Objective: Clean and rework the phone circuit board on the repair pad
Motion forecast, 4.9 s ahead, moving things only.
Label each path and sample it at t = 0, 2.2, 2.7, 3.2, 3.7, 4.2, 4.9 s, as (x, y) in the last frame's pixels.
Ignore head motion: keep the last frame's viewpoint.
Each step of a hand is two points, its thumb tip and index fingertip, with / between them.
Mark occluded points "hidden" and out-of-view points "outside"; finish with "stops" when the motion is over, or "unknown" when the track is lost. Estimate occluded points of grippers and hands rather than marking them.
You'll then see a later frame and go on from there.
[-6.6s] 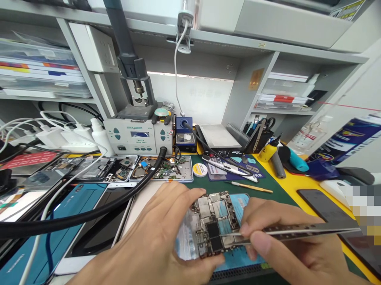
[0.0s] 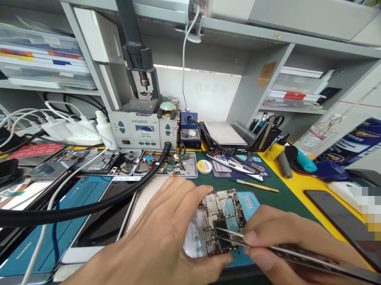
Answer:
metal tweezers: hidden hidden hidden (297, 244) (302, 243) (301, 241) (316, 181)
phone circuit board: (221, 222) (221, 221) (221, 222) (222, 222) (224, 222) (223, 222) (216, 215)
left hand: (214, 246)/(215, 195) (216, 244)/(214, 193) (216, 245)/(214, 192) (216, 242)/(216, 194) (213, 242)/(216, 194) (212, 241)/(214, 193) (211, 237)/(210, 194)

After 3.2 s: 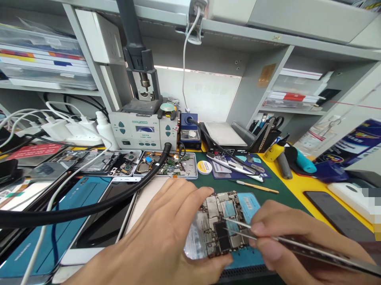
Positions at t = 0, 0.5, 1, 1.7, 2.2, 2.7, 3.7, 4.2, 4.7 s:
metal tweezers: (298, 245) (303, 244) (302, 243) (316, 183) (329, 175) (349, 157) (252, 166) (243, 167) (243, 167)
phone circuit board: (222, 223) (224, 223) (223, 223) (217, 217) (215, 220) stops
left hand: (216, 244)/(216, 195) (213, 244)/(217, 196) (212, 242)/(214, 194) (211, 238)/(210, 195) (207, 242)/(207, 198) (205, 240)/(207, 197) (205, 238)/(213, 205) (210, 243)/(216, 206) (209, 248)/(216, 209)
right hand: (252, 234)/(253, 236) (255, 233)/(257, 235) (255, 232)/(256, 234) (280, 174)/(269, 173) (276, 163)/(263, 176) (289, 145)/(270, 166) (252, 190)/(234, 168) (243, 189)/(238, 183) (241, 186)/(236, 176)

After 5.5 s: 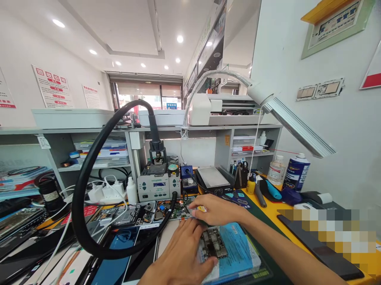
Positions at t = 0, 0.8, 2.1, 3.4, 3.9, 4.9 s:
black hot air gun with hose: (156, 142) (155, 139) (191, 162) (205, 182) stops
gold-handled scraper knife: (239, 218) (239, 218) (239, 218) (239, 218) (239, 218) (231, 238)
left hand: (213, 262)/(211, 229) (160, 134)/(154, 131) (188, 145)/(193, 152) (211, 169)/(215, 186) (206, 166)/(212, 185) (207, 167)/(215, 197)
right hand: (190, 216)/(188, 211) (219, 230)/(211, 228) (216, 228)/(210, 232) (219, 207)/(221, 214) (236, 217)/(234, 213) (232, 242)/(228, 241)

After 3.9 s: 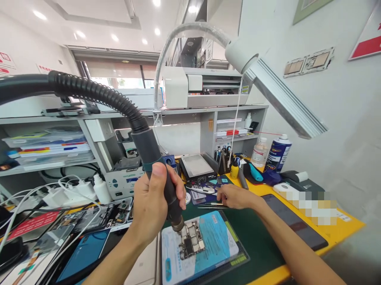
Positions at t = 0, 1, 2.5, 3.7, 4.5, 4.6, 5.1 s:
black hot air gun with hose: (161, 180) (162, 181) (177, 186) (176, 186) (176, 187) (177, 187) (180, 189)
gold-handled scraper knife: (213, 206) (208, 230) (208, 227) (215, 219) (201, 212) stops
left hand: (160, 161)/(177, 183) (164, 162)/(181, 198) (178, 170)/(192, 201) (176, 168)/(191, 198) (179, 170)/(194, 198) (181, 171)/(193, 203) (183, 174)/(195, 206)
right hand: (218, 205)/(216, 200) (209, 237)/(206, 233) (206, 234)/(205, 233) (219, 227)/(211, 229) (195, 209)/(198, 217) stops

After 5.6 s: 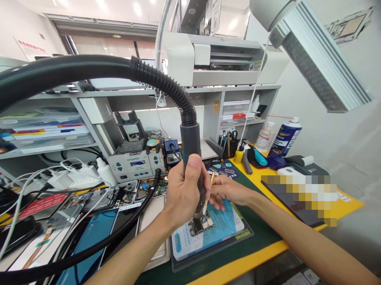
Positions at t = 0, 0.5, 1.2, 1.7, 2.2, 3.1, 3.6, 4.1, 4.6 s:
gold-handled scraper knife: (209, 193) (208, 191) (209, 190) (208, 190) (208, 190) (208, 190) (210, 189) (210, 189) (212, 184)
left hand: (201, 151)/(211, 183) (198, 151)/(207, 186) (199, 150)/(206, 184) (197, 150)/(206, 184) (198, 150)/(206, 186) (195, 147)/(206, 173) (200, 150)/(210, 182) (198, 151)/(209, 178) (205, 154)/(212, 186)

